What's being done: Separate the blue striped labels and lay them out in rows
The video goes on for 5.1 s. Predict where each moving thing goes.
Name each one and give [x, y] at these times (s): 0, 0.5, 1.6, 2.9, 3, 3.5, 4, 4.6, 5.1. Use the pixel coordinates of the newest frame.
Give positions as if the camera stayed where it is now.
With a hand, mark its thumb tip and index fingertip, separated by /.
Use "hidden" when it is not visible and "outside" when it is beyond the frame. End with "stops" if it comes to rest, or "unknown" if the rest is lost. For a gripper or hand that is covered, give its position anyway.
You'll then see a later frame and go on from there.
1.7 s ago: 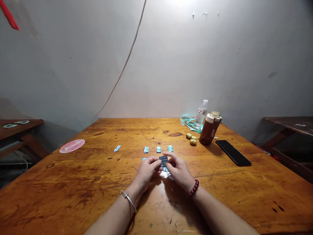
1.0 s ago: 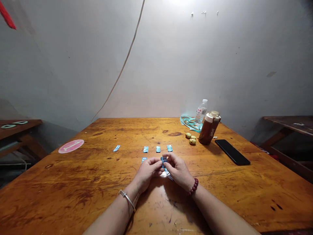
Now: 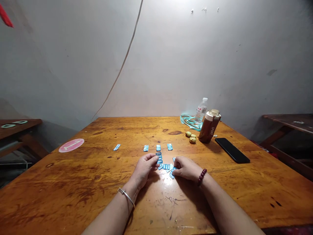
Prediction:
blue striped label stack: [159, 157] [159, 158] [165, 161] [166, 160] [165, 159] [162, 155] [154, 149] [153, 150] [160, 155]
left hand: [159, 157]/[158, 158] [159, 157]/[158, 159] [165, 161]/[165, 165] [166, 162]/[168, 163] [167, 162]/[167, 165] [160, 157]/[161, 158] [152, 152]/[151, 151] [152, 152]/[151, 153] [159, 157]/[160, 159]
right hand: [175, 173]/[176, 169] [174, 164]/[174, 166] [165, 161]/[167, 158] [168, 159]/[168, 161] [167, 159]/[168, 161] [177, 149]/[175, 152] [178, 165]/[178, 165] [164, 172]/[165, 177] [164, 154]/[164, 157]

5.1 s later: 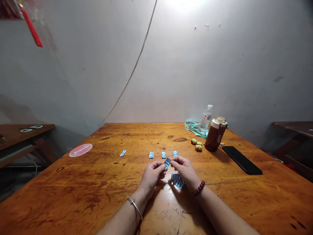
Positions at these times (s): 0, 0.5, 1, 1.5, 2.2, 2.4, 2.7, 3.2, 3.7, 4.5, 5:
blue striped label stack: hidden hidden hidden [181, 164] [180, 161] [171, 162] [162, 161] [162, 163] [168, 167] [167, 170] [171, 172]
left hand: [166, 165]/[166, 167] [150, 155]/[150, 153] [164, 174]/[165, 178] [165, 174]/[165, 176] [167, 168]/[170, 168] [171, 168]/[172, 165] [163, 161]/[164, 162] [164, 163]/[164, 164] [169, 166]/[168, 170] [169, 167]/[168, 172] [172, 168]/[173, 177]
right hand: [171, 162]/[170, 165] [168, 164]/[168, 167] [168, 164]/[166, 165] [184, 158]/[184, 157] [183, 162]/[184, 164] [174, 164]/[177, 166] [176, 169]/[176, 169] [178, 177]/[178, 176] [175, 166]/[176, 167] [176, 168]/[175, 168] [172, 171]/[173, 171]

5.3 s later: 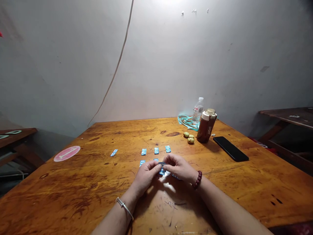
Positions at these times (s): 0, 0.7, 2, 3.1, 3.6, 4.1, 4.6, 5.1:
blue striped label stack: [161, 166] [157, 163] [157, 162] [157, 162] [157, 162] [160, 162] stops
left hand: [162, 165]/[163, 170] [156, 161]/[158, 164] [156, 160]/[157, 164] [157, 160]/[158, 164] [157, 160]/[158, 164] [160, 162]/[162, 164] [158, 161]/[158, 166] [159, 162]/[161, 164]
right hand: [164, 166]/[165, 165] [170, 170]/[170, 170] [181, 159]/[177, 156] [189, 175]/[186, 177] [184, 182]/[183, 179] [162, 162]/[166, 166] stops

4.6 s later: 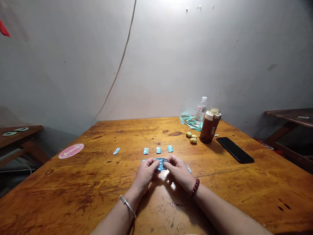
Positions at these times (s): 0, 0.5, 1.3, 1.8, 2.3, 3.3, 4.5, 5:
loose blue striped labels: [189, 169] [189, 169] [189, 169] [189, 169] [189, 169] [167, 162] hidden hidden
left hand: [160, 161]/[160, 165] [161, 161]/[163, 164] [163, 164]/[166, 168] [161, 163]/[165, 165] [163, 163]/[164, 165] [166, 164]/[166, 164] [160, 161]/[163, 164] [159, 160]/[163, 163]
right hand: [165, 162]/[168, 166] [165, 163]/[170, 166] [166, 162]/[167, 164] [166, 162]/[164, 165] [179, 157]/[178, 157] [168, 160]/[169, 162] [166, 164]/[164, 166] [166, 164]/[162, 163]

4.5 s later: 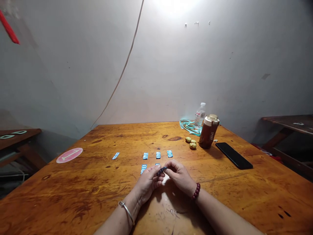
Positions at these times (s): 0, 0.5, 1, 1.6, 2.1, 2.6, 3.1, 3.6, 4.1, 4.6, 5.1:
blue striped label stack: [161, 170] [161, 171] [163, 169] [163, 168] [164, 166] [174, 169] [172, 166] stops
left hand: [160, 166]/[163, 169] [160, 165]/[163, 169] [161, 167]/[165, 170] [165, 168]/[165, 170] [163, 167]/[164, 169] [156, 162]/[157, 161] [157, 163]/[158, 162] [158, 164]/[159, 163] [159, 164]/[159, 169] [162, 170]/[156, 179] [165, 180]/[159, 185]
right hand: [166, 169]/[165, 171] [166, 169]/[162, 169] [167, 166]/[167, 167] [168, 167]/[166, 168] [167, 164]/[168, 168] [177, 164]/[177, 167] [175, 162]/[174, 165] [174, 162]/[172, 164] [179, 158]/[174, 156] [176, 161]/[171, 158] [168, 173]/[162, 170]

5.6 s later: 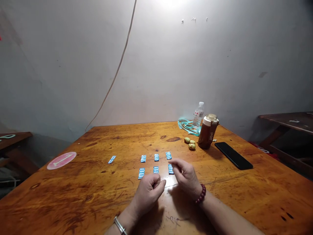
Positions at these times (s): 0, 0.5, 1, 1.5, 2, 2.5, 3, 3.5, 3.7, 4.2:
left hand: [164, 181]/[154, 191] [135, 156]/[133, 152] [157, 161]/[154, 154] [153, 159]/[154, 153] [157, 181]/[158, 169] [157, 173]/[157, 168] [163, 186]/[165, 175] [162, 176]/[164, 177] stops
right hand: [174, 166]/[169, 164] [170, 157]/[174, 150] [157, 164]/[156, 156] [164, 154]/[159, 159] [163, 168]/[159, 168] [162, 160]/[163, 168] [173, 196]/[168, 181] [173, 169]/[172, 173] [176, 197]/[172, 181] [178, 169]/[177, 176]

